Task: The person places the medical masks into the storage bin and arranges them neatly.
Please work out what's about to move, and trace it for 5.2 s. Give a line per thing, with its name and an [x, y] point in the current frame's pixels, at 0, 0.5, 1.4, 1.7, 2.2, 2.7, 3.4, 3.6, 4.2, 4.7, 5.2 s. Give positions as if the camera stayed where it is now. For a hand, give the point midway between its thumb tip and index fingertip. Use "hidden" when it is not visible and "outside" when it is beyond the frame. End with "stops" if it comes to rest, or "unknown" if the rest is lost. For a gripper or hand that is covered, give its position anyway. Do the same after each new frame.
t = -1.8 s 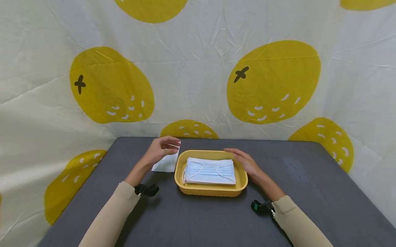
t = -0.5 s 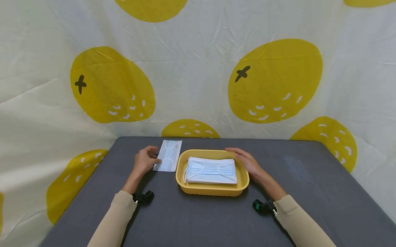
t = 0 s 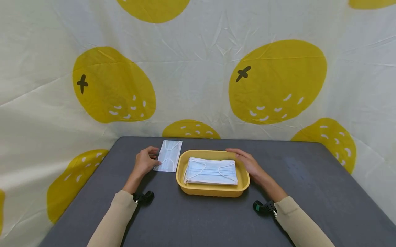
light blue medical mask: [168, 156] [167, 156] [165, 155] [165, 155] [165, 155] [164, 154] [164, 153] [164, 152] [162, 150] stops

